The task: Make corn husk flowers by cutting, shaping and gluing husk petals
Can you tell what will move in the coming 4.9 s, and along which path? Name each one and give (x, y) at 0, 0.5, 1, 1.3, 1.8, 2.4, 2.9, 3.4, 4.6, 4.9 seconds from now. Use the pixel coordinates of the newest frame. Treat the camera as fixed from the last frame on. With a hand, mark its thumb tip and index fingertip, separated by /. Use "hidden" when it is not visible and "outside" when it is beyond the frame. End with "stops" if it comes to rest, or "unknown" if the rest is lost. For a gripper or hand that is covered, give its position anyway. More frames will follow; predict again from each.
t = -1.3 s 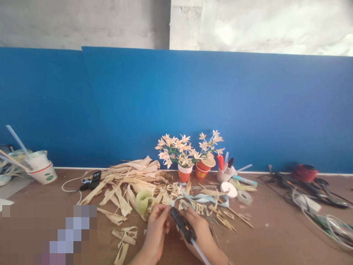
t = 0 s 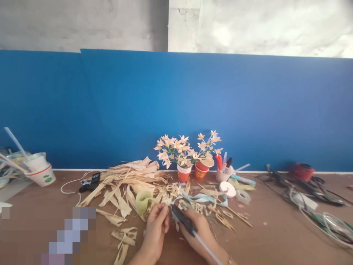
black hot glue gun: (184, 220) (193, 227) (238, 219) (243, 224) stops
left hand: (168, 207)/(167, 209) (174, 210)/(172, 215) (169, 207)/(168, 211) (168, 207)/(167, 211) (170, 207)/(168, 211) (171, 208)/(170, 214) (172, 209)/(172, 216) (173, 209)/(172, 216) (174, 210)/(173, 217) (172, 207)/(171, 213)
right hand: (183, 224)/(182, 226) (197, 232)/(198, 232) (249, 233)/(246, 223) (208, 224)/(204, 228) (181, 225)/(177, 227) (180, 206)/(176, 209) (178, 208)/(175, 211) (178, 208)/(175, 210) (178, 209)/(175, 208) (187, 200)/(184, 198)

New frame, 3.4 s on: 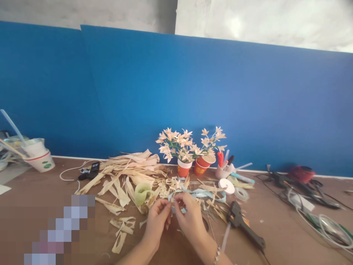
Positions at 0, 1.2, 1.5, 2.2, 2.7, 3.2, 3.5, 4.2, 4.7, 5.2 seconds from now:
right hand: (177, 202)/(174, 203) (177, 203)/(174, 201) (187, 194)/(184, 193) (191, 217)/(184, 219) (184, 200)/(179, 196) (179, 203)/(176, 200) (179, 202)/(177, 205) (179, 203)/(176, 206) stops

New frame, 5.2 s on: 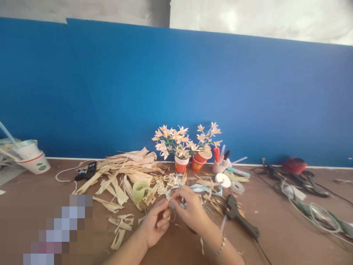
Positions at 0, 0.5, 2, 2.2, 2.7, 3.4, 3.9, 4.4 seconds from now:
right hand: (175, 200)/(174, 204) (174, 200)/(174, 203) (179, 198)/(176, 195) (178, 198)/(174, 199) (175, 200)/(172, 203) stops

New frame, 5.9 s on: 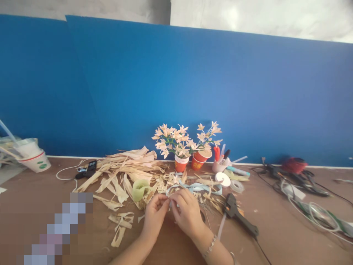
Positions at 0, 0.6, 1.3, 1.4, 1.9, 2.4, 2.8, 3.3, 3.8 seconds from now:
small corn husk flower: (168, 194) (170, 196) (176, 209) (177, 210) (177, 210) (178, 211) (178, 213) (180, 217) (179, 218)
left hand: (171, 199)/(169, 201) (170, 200)/(168, 203) (174, 212)/(176, 214) (174, 213)/(177, 215) (173, 212)/(176, 214) (174, 212)/(176, 217) (177, 214)/(180, 217) (181, 218)/(179, 224) (181, 217)/(179, 225)
right hand: (174, 199)/(169, 200) (180, 188)/(178, 196) (181, 206)/(179, 208) (181, 206)/(179, 210) (178, 203)/(179, 210) (178, 204)/(180, 208) (178, 204)/(179, 209) (177, 206)/(180, 213) (177, 208)/(179, 213)

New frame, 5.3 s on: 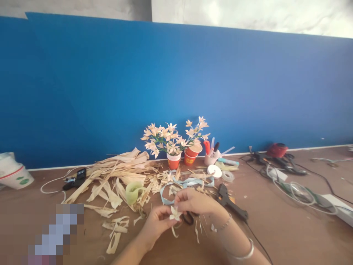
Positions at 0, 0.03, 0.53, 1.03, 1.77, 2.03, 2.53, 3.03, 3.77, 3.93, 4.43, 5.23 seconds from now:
small corn husk flower: (175, 214) (175, 214) (174, 213) (169, 205) (166, 200) (158, 193) (156, 192) (156, 191) (160, 194) (160, 194) (160, 195) (167, 203)
black-handled scissors: (187, 216) (187, 216) (187, 216) (187, 216) (187, 216) (187, 216) (187, 202) (193, 200) (180, 207) (179, 207) (183, 204) (184, 216)
left hand: (179, 220)/(179, 218) (179, 220)/(179, 219) (179, 218)/(178, 219) (173, 209)/(173, 209) (169, 202)/(168, 207) (163, 195)/(162, 204) (160, 195)/(159, 200) (160, 195)/(159, 199) (164, 197)/(163, 204) (164, 198)/(162, 204) (163, 197)/(163, 202) (167, 204)/(169, 207)
right hand: (176, 209)/(177, 211) (176, 209)/(177, 211) (175, 207)/(177, 209) (172, 200)/(176, 206) (186, 200)/(186, 204) (194, 212)/(188, 201) (194, 206)/(186, 201) (200, 206)/(193, 202) (189, 213)/(181, 214) (189, 213)/(182, 215) (191, 209)/(185, 208) (186, 211)/(182, 208)

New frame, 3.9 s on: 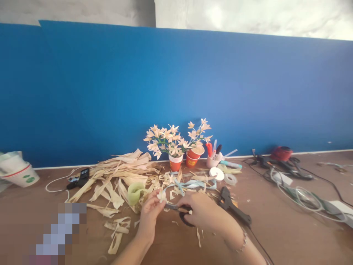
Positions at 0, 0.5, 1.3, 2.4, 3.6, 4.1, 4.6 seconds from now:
small corn husk flower: (162, 196) (161, 196) (169, 205) (168, 204) hidden hidden hidden
black-handled scissors: (181, 210) (185, 207) (185, 219) stops
pale corn husk strip: (103, 211) (103, 211) (103, 211) (103, 211) (103, 211) (103, 211) (129, 201)
left hand: (165, 200)/(164, 206) (164, 199)/(164, 204) (169, 206)/(171, 209) (169, 205)/(169, 212) unknown
right hand: (191, 216)/(184, 218) (193, 212)/(187, 211) (188, 214)/(184, 211) (173, 210)/(175, 212) (146, 202)/(143, 205) (112, 239)/(109, 231) (150, 201)/(143, 202)

